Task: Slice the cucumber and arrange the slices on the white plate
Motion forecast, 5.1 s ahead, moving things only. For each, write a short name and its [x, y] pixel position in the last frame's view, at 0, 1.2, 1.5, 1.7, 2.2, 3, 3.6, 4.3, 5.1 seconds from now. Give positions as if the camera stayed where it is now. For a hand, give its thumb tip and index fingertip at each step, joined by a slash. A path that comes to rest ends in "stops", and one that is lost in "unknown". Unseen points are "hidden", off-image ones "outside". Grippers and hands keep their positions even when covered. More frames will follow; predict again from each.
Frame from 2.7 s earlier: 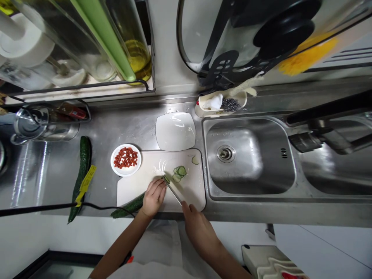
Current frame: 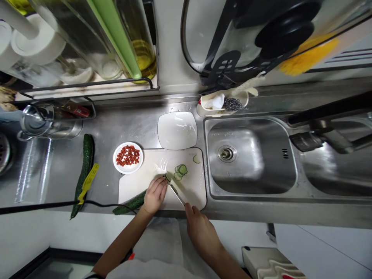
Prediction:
kitchen knife: [178, 194] [178, 191] [177, 189] [175, 187] [173, 184] [182, 183] [185, 181] [194, 192] [194, 198]
cucumber with a cut end: [139, 200] [139, 200] [138, 200] [139, 200] [139, 200] [124, 198] [121, 199] stops
left hand: [165, 187]/[169, 182] [166, 186]/[169, 181] [166, 186]/[169, 181] [166, 186]/[170, 180] [166, 186]/[170, 181] [141, 186]/[141, 176] [171, 196]/[175, 188] [187, 182]/[189, 175] [171, 170]/[172, 166]
right hand: [195, 217]/[185, 209] [194, 212]/[184, 208] [192, 210]/[182, 207] [190, 206]/[181, 201] [183, 199]/[177, 193] [192, 196]/[189, 186] [193, 195]/[192, 185] [203, 205]/[197, 197] [208, 217]/[201, 209]

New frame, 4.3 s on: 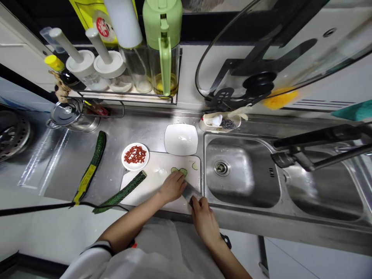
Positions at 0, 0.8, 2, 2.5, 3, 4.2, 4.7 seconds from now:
kitchen knife: [191, 195] [191, 200] [173, 194] [172, 194] [174, 195] [182, 202] [183, 202]
cucumber slice: [174, 170] [174, 171] [162, 177] [163, 177] [163, 178] [156, 167] [156, 167]
left hand: [186, 184]/[188, 178] [172, 173]/[173, 169] [158, 176]/[161, 174] [158, 175]/[161, 174] [158, 176]/[161, 174] [177, 178]/[178, 176] [176, 178]/[178, 180]
right hand: [198, 207]/[194, 199] [201, 218]/[196, 211] [180, 206]/[176, 201] [180, 207]/[176, 200] [185, 210]/[178, 200] [195, 221]/[186, 209] [196, 220]/[187, 209]

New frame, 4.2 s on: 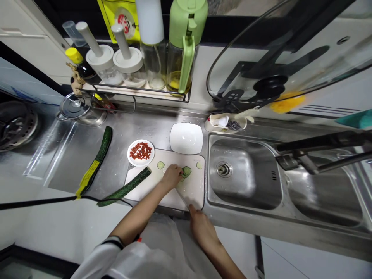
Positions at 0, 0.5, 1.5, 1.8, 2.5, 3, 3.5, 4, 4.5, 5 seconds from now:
kitchen knife: [186, 200] [186, 200] [182, 189] [182, 189] [186, 196] [187, 196] [189, 198] [189, 198] [189, 199] [186, 195]
cucumber slice: hidden [181, 175] [173, 174] [172, 174] [167, 168] [162, 164] stops
cucumber slice: hidden hidden hidden hidden hidden hidden hidden [188, 171] [176, 175] [172, 178]
left hand: [181, 176]/[182, 174] [180, 176]/[182, 178] [168, 173]/[170, 173] [168, 173]/[170, 173] [163, 168]/[165, 169] [159, 164]/[160, 162] [184, 171]/[184, 168] [185, 171]/[187, 171] [174, 174]/[177, 172] [169, 176]/[171, 177]
right hand: [199, 218]/[189, 207] [199, 218]/[190, 207] [194, 203]/[187, 197] [194, 203]/[187, 195] [202, 216]/[192, 206] [202, 217]/[193, 206] [202, 216]/[193, 205] [202, 215]/[193, 205] [202, 215]/[195, 211] unknown

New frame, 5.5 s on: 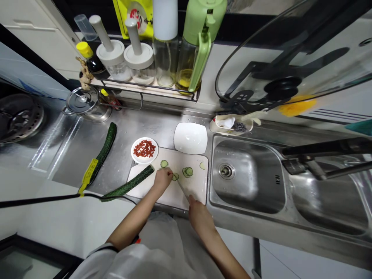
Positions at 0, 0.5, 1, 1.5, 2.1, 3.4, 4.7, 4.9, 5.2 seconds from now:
kitchen knife: [186, 191] [185, 191] [188, 196] [189, 198] [190, 198] [191, 200] [191, 200] [190, 199] [186, 194]
cucumber slice: [175, 177] [175, 177] [175, 176] [166, 165] stops
cucumber slice: hidden hidden hidden hidden hidden [188, 171] [178, 176] [175, 178] [174, 178]
left hand: [171, 174]/[173, 175] [171, 174]/[173, 175] [171, 175]/[174, 175] [163, 166]/[165, 167] [177, 168]/[180, 165] [189, 174]/[186, 172] [175, 175]/[178, 172] [171, 177]/[174, 176] [169, 176]/[173, 175]
right hand: [196, 207]/[189, 203] [197, 207]/[189, 200] [201, 216]/[193, 206] [203, 219]/[194, 206] [203, 218]/[194, 208] [203, 218]/[195, 207] [205, 217]/[197, 213] [204, 217]/[197, 213] [199, 211]/[191, 207]

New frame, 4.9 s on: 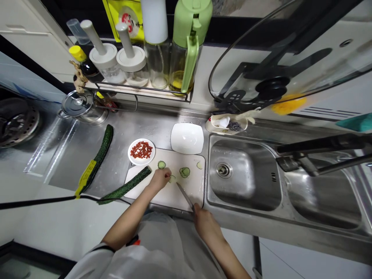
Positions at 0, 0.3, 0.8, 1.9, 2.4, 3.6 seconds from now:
kitchen knife: [188, 199] [183, 194] [181, 192] [186, 198] stops
cucumber slice: [172, 178] [172, 178] [172, 178] [171, 176] [163, 164] [161, 165]
left hand: [169, 178]/[171, 176] [166, 177]/[170, 175] [166, 177]/[169, 175] [168, 176]/[169, 171] [160, 164]/[160, 161] [187, 170]/[187, 169]
right hand: [201, 216]/[195, 213] [196, 211]/[189, 206] [193, 208]/[186, 202] [201, 218]/[192, 207] stops

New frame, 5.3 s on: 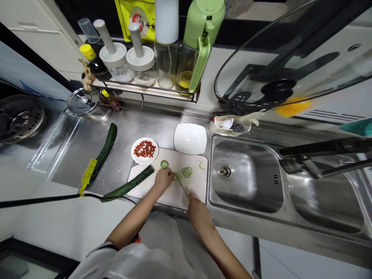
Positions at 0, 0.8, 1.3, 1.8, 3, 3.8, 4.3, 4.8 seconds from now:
kitchen knife: [185, 191] [187, 196] [188, 196] [189, 197] [189, 197] [190, 198] [186, 193] [184, 192]
cucumber slice: [176, 176] [175, 175] [165, 164] stops
left hand: [172, 174]/[173, 175] [172, 174]/[173, 175] [162, 165]/[162, 164] [183, 169]/[183, 166] [190, 170]/[191, 169] [173, 175]/[175, 176] [170, 177]/[172, 177] [170, 176]/[172, 177]
right hand: [197, 206]/[189, 201] [201, 214]/[193, 204] [202, 215]/[193, 206] [202, 214]/[194, 205] [202, 214]/[194, 204] [204, 216]/[196, 211] [199, 209]/[191, 203] [196, 208]/[189, 202]

